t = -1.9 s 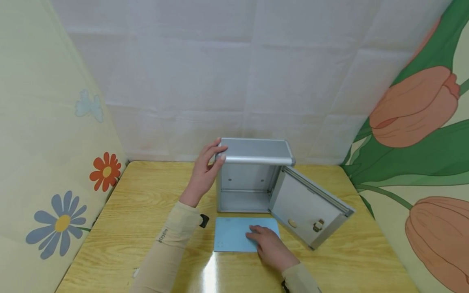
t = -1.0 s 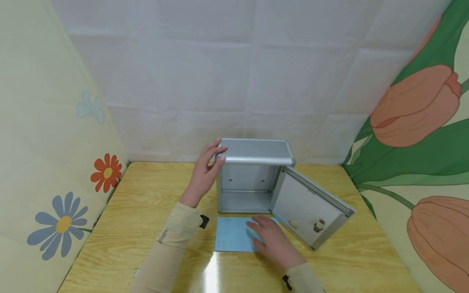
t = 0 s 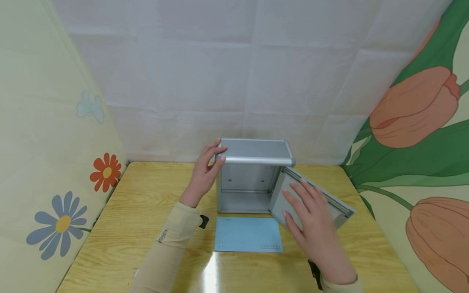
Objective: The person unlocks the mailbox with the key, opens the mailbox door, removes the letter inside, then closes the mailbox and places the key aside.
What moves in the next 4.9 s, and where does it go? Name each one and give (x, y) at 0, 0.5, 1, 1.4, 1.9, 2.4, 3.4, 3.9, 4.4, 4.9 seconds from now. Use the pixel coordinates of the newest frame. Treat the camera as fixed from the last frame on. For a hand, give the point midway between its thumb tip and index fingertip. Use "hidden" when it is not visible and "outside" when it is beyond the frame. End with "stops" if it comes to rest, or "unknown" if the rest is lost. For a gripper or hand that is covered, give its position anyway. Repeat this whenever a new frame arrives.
silver mailbox door with red characters: (309, 208) (308, 209) (304, 211) (291, 214) (272, 215) (258, 203) (252, 191) stops
right hand: (286, 203) (309, 198) (320, 206) (304, 216) (265, 223) (242, 202) (235, 174) (234, 171) (236, 176) (234, 203)

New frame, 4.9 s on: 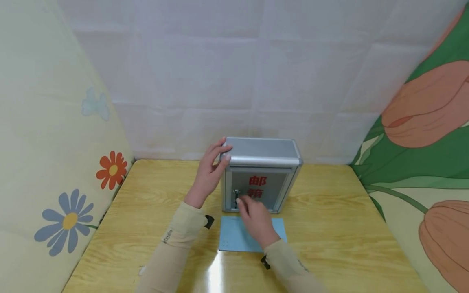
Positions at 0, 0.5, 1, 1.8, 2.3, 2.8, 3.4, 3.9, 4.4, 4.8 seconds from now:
small black-headed keys: (237, 195) (237, 195) (237, 196) (237, 197) (236, 200) (236, 200) (237, 205) (263, 218) (291, 221) (290, 229)
right hand: (239, 203) (236, 202) (234, 199) (235, 200) (234, 200) (233, 200) (233, 208) (258, 220) (287, 223) (289, 233)

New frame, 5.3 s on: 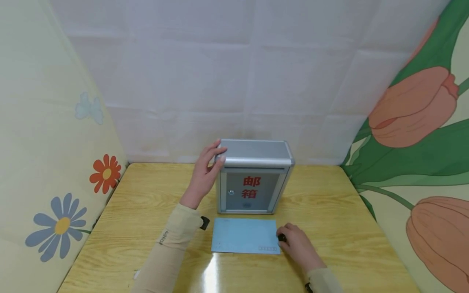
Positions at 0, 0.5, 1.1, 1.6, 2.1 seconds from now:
left hand: (226, 154) (227, 154) (222, 153) (224, 197) (243, 224)
right hand: (280, 243) (280, 238) (282, 232) (260, 225) (249, 225)

